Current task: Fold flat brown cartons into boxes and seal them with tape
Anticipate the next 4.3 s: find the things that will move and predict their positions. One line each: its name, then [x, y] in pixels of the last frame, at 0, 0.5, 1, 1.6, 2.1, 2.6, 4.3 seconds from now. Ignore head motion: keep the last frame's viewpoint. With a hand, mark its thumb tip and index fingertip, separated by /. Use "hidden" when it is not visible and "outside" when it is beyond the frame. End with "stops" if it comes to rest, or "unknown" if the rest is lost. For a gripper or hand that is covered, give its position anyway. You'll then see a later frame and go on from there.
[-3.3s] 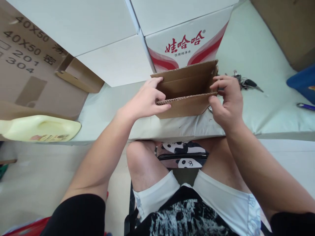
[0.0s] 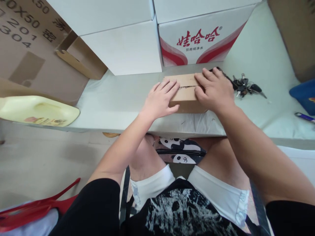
brown cardboard carton: [187, 93] [187, 94] [188, 94] [176, 114] [181, 113] [183, 110] [189, 105]
white utility knife: [222, 121] [222, 121] [222, 121] hidden hidden hidden [243, 100]
left hand: [176, 107]/[180, 85] [178, 107]/[181, 85] [176, 109]/[176, 89] [150, 102]/[147, 81] unknown
right hand: [194, 89]/[192, 77] [193, 95]/[194, 78] [200, 110]/[203, 82] [198, 97]/[194, 102] [219, 127]/[210, 99] [200, 108]/[200, 101] [232, 102]/[235, 104]

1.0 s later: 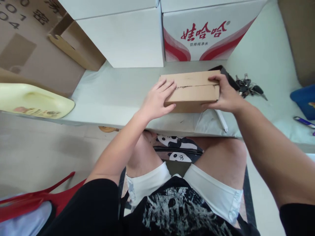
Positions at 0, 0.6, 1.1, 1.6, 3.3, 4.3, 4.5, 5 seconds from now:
brown cardboard carton: [190, 91] [176, 112] [182, 111] [184, 107] [190, 103] [184, 106] stops
white utility knife: [222, 121] hidden hidden hidden [246, 100] [213, 75] [214, 79] [211, 82]
left hand: [177, 107]/[178, 85] [150, 97]/[147, 75] unknown
right hand: [201, 109]/[207, 79] [201, 95]/[195, 100] [221, 127]/[214, 97] [202, 106]/[202, 99] [234, 102]/[237, 105] [195, 72]/[202, 79] [193, 76]/[202, 83] [186, 81]/[199, 85]

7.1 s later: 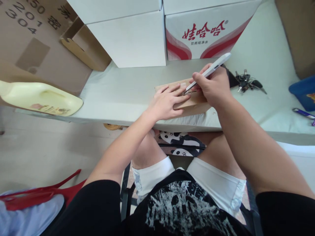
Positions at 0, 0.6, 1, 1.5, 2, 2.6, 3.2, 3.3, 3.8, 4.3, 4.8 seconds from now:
brown cardboard carton: [185, 100] [185, 99] [185, 100] [185, 99] [185, 97] [190, 94] [192, 95] [186, 95] [186, 99] [188, 107] [188, 110]
white utility knife: [209, 71] [208, 71] [209, 72] [212, 70] [228, 67] [228, 95] hidden hidden hidden [207, 85] [207, 85]
left hand: [182, 110]/[190, 97] [182, 111]/[189, 97] [182, 111]/[190, 97] [182, 111]/[189, 96] [180, 111]/[190, 96] [180, 112]/[189, 96] [181, 107]/[182, 95] [171, 101]/[168, 96] [154, 103]/[154, 98] [170, 117]/[173, 107] [168, 117]/[171, 109]
right hand: [188, 73]/[197, 77] [188, 73]/[196, 78] [191, 73]/[196, 79] [193, 73]/[198, 80] [218, 61]/[224, 70] [219, 103]/[223, 98] [213, 87]/[210, 84] [208, 88]/[204, 83] [214, 102]/[215, 106] [207, 115]/[195, 108] [210, 118]/[202, 112]

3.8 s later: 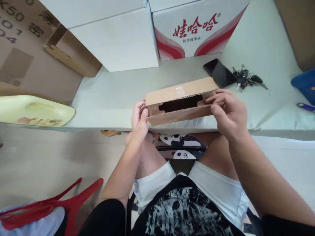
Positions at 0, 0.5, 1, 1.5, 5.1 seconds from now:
brown cardboard carton: [181, 103] [183, 111] [184, 114] [184, 111] [188, 137]
left hand: [146, 109]/[146, 103] [165, 123]/[168, 111] [163, 123]/[166, 114] [154, 122]/[152, 107] [145, 122]/[147, 122]
right hand: [211, 105]/[213, 109] [204, 121]/[192, 112] [208, 125]/[199, 116] [230, 116]/[222, 112] unknown

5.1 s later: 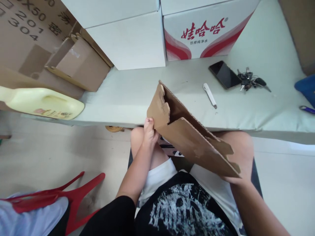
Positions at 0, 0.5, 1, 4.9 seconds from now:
brown cardboard carton: [191, 133] [195, 123] [242, 76] [234, 45]
left hand: [151, 117]/[153, 118] [156, 107]/[150, 114] [196, 94]/[184, 91] [231, 46]/[220, 48]

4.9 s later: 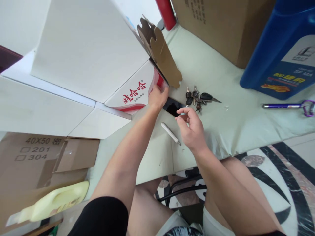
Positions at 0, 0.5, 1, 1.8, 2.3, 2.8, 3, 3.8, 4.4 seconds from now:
brown cardboard carton: [77, 154] [77, 154] [77, 154] [78, 158] [88, 167] [136, 166] [141, 175] [145, 170] [149, 165]
left hand: [165, 89]/[161, 92] [125, 146]/[124, 153] [97, 178]/[96, 181] [70, 170]/[71, 171] [79, 189]/[77, 196] [101, 208]/[105, 203] [103, 214]/[113, 202] [117, 197]/[126, 180] [121, 177]/[109, 167]
right hand: [178, 118]/[176, 114] [170, 145]/[167, 140] [140, 181]/[139, 176] [137, 181]/[136, 177] [135, 183]/[135, 179] [155, 174]/[157, 159] [142, 188]/[143, 174] [145, 185]/[147, 172] [153, 180]/[153, 162]

